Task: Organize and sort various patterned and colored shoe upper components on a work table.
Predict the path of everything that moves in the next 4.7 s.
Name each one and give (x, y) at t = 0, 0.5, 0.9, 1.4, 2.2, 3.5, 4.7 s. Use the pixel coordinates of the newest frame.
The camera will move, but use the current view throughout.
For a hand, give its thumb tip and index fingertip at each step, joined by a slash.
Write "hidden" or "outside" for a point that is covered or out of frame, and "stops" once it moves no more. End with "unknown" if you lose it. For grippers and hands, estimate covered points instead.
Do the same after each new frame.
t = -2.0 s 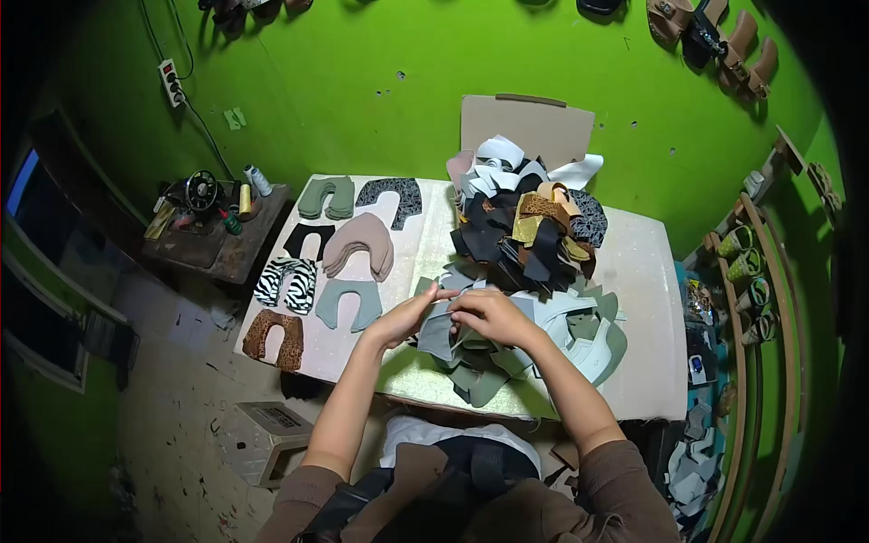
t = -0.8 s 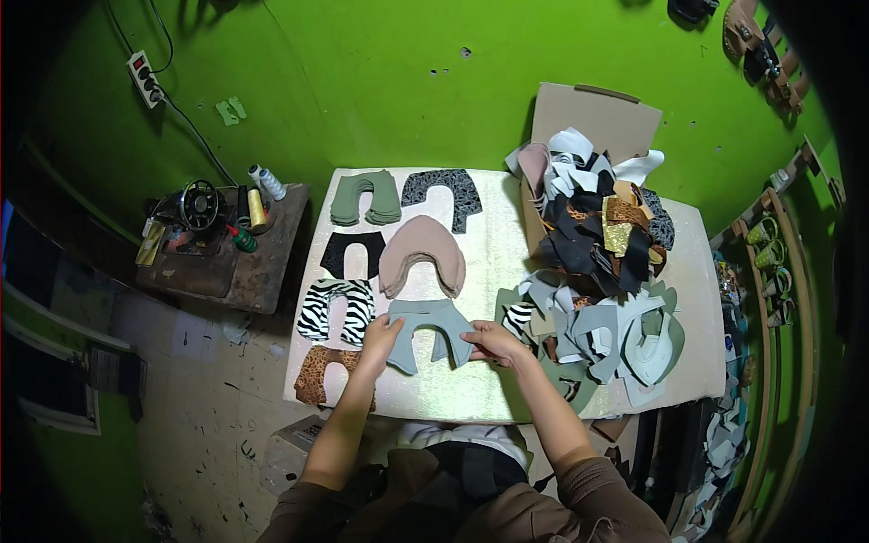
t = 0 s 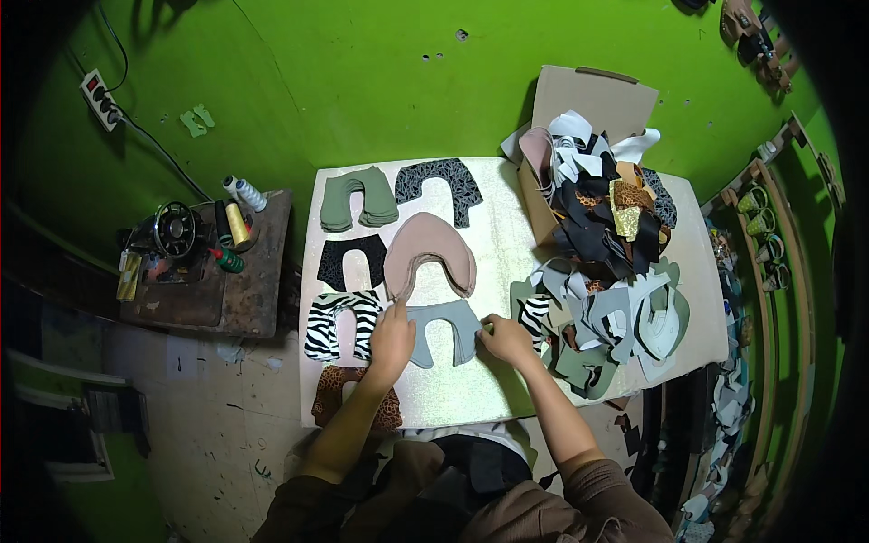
grey U-shaped shoe uppers: hidden hidden hidden hidden hidden (568, 280) (539, 303)
left hand: (415, 322)/(402, 303) (427, 318)/(427, 310) (428, 335)/(425, 306) (459, 350)/(444, 334) (552, 328)/(540, 312) (554, 279)/(556, 275) (540, 299)/(535, 286)
right hand: (477, 333)/(482, 327) (447, 318)/(445, 303) (449, 336)/(450, 303) (470, 339)/(475, 322) (590, 314)/(585, 305) (599, 328)/(596, 319) (599, 311)/(594, 308)

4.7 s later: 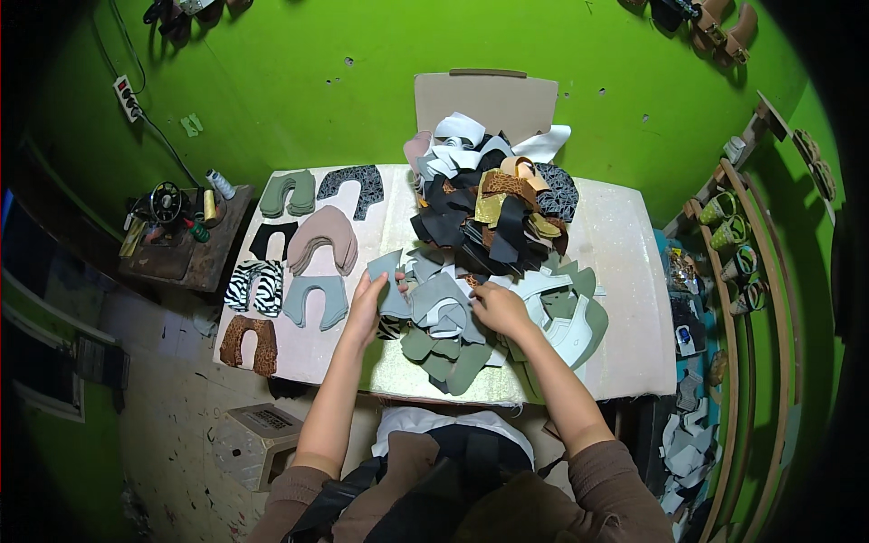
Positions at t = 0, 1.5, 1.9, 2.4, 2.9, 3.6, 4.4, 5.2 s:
grey U-shaped shoe uppers: (388, 280) (414, 287) (375, 269) (319, 284) (325, 289) (316, 285) stops
left hand: (384, 274)/(389, 266) (404, 269)/(423, 269) (369, 269)/(381, 268) (309, 272)/(319, 275) (309, 293)/(311, 285) (331, 300)/(330, 280) (331, 314)/(324, 285) (390, 301)/(394, 289)
right hand: (475, 306)/(475, 304) (430, 266)/(430, 258) (401, 279)/(399, 252) (342, 298)/(346, 290) (353, 291)/(361, 284) (337, 298)/(339, 282) (330, 308)/(338, 282) (452, 292)/(451, 281)

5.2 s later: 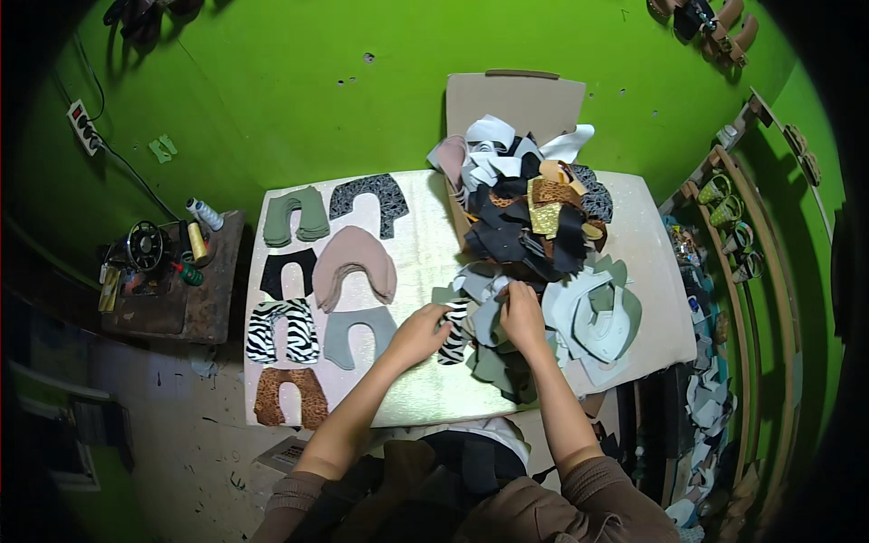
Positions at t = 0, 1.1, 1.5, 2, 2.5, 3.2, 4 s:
grey U-shaped shoe uppers: hidden (490, 288) (451, 302) (449, 311) (501, 326) (503, 313) (393, 339)
left hand: (450, 325)/(448, 310) (467, 283)/(469, 281) (441, 290)/(437, 271) (435, 291)/(429, 271) (464, 283)/(482, 271) (507, 313)/(510, 306) (364, 344)/(373, 340)
right hand: (509, 303)/(507, 293) (535, 296)/(532, 289) (486, 329)/(500, 322) (530, 286)/(521, 279) (531, 322)/(522, 319) (522, 312)/(515, 295) (423, 341)/(410, 333)

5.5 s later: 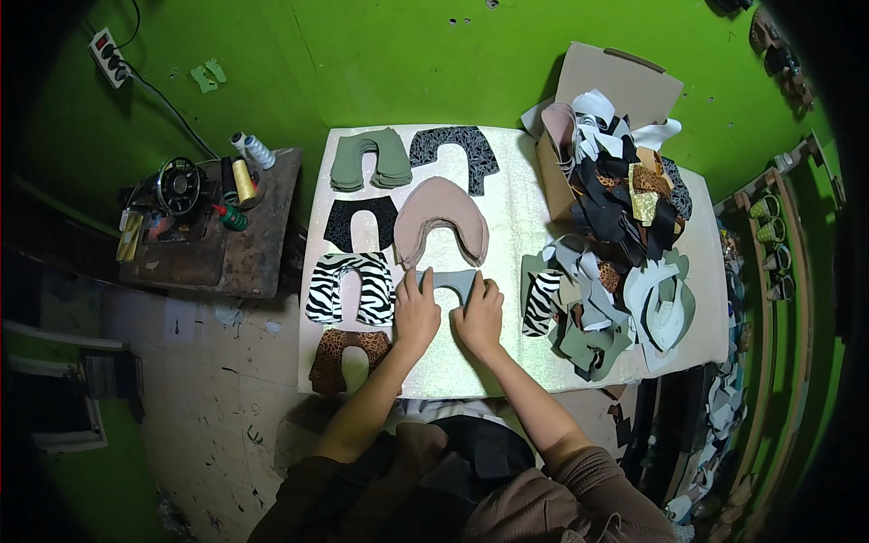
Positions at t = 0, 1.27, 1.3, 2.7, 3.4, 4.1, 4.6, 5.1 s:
grey U-shaped shoe uppers: hidden hidden hidden (588, 298) (606, 287) (610, 294) (604, 284) (536, 297)
left hand: (431, 303)/(425, 270) (445, 300)/(437, 272) (444, 298)/(438, 270) (580, 300)/(576, 273) (603, 323)/(589, 292) (609, 291)/(602, 284) (584, 291)/(573, 273) (530, 286)/(525, 273)
right hand: (461, 309)/(483, 273) (464, 305)/(472, 274) (461, 303)/(467, 272) (599, 315)/(596, 291) (615, 291)/(615, 281) (637, 288)/(643, 250) (626, 265)/(620, 258) (575, 316)/(580, 300)

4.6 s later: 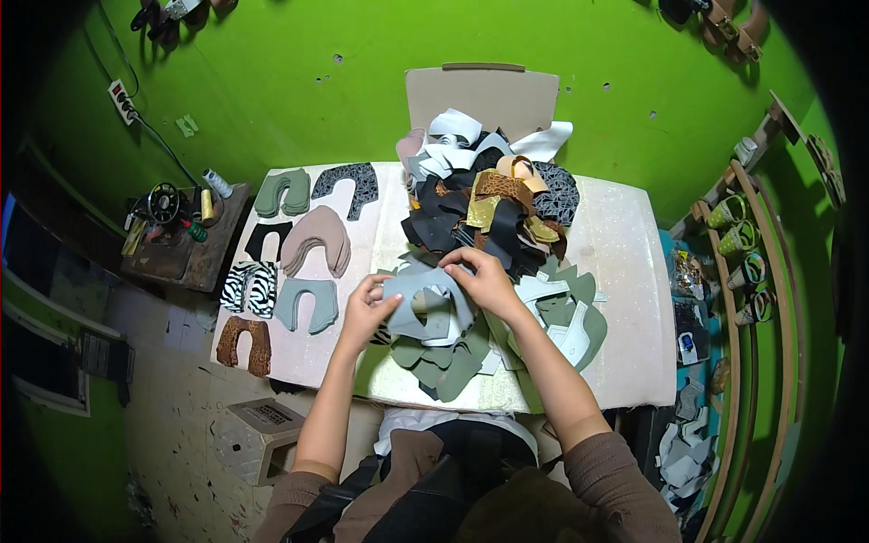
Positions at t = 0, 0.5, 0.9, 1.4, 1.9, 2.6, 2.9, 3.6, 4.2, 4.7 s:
grey U-shaped shoe uppers: (424, 291) (366, 302) (372, 303) (391, 293) (415, 312) (436, 290) (430, 294) (377, 294) (315, 294) (321, 295)
left hand: (399, 297)/(395, 280) (355, 290)/(360, 281) (353, 283)/(370, 281) (368, 262)/(398, 269) (408, 282)/(436, 293) (433, 295)/(445, 295) (410, 285)/(422, 284) (348, 299)/(360, 294) (295, 300)/(304, 296) (300, 304)/(306, 293)
right hand: (446, 271)/(443, 265) (436, 333)/(450, 319) (447, 304)/(442, 288) (444, 289)/(432, 277) (429, 289)/(414, 275) (448, 297)/(433, 259) (454, 320)/(446, 302) (399, 312)/(395, 296) (341, 301)/(341, 294) (347, 306)/(349, 296)

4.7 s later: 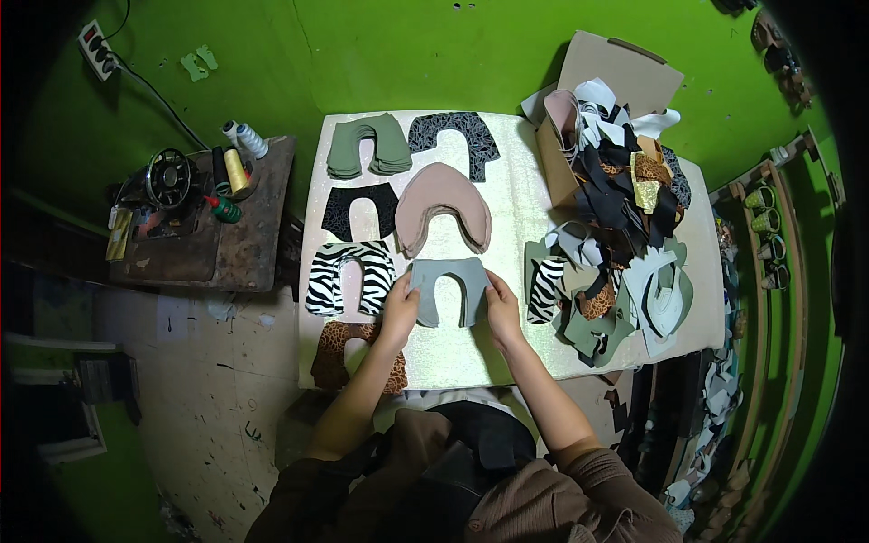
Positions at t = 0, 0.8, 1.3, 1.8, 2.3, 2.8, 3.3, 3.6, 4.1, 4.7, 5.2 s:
zebra-print shoe upper: (546, 288) (546, 288) (546, 288) (546, 288) (546, 288) (563, 284) (618, 289) (624, 274) (637, 259) (633, 253) (554, 253)
left hand: (418, 290)/(416, 273) (448, 287)/(443, 258) (444, 280)/(443, 258) (444, 292)/(443, 261) (473, 299)/(485, 267) (556, 309)/(543, 281) (602, 283)/(579, 260) (606, 273)/(595, 264) (621, 261)/(614, 244) (593, 242)/(581, 238) (520, 272)/(507, 255)
right hand: (488, 286)/(481, 272) (456, 281)/(456, 257) (452, 282)/(454, 258) (451, 293)/(455, 262) (517, 306)/(516, 276) (577, 295)/(568, 271) (624, 285)/(619, 264) (625, 286)/(632, 256) (626, 268)/(632, 246) (643, 255)/(639, 247) (576, 236)/(570, 228)

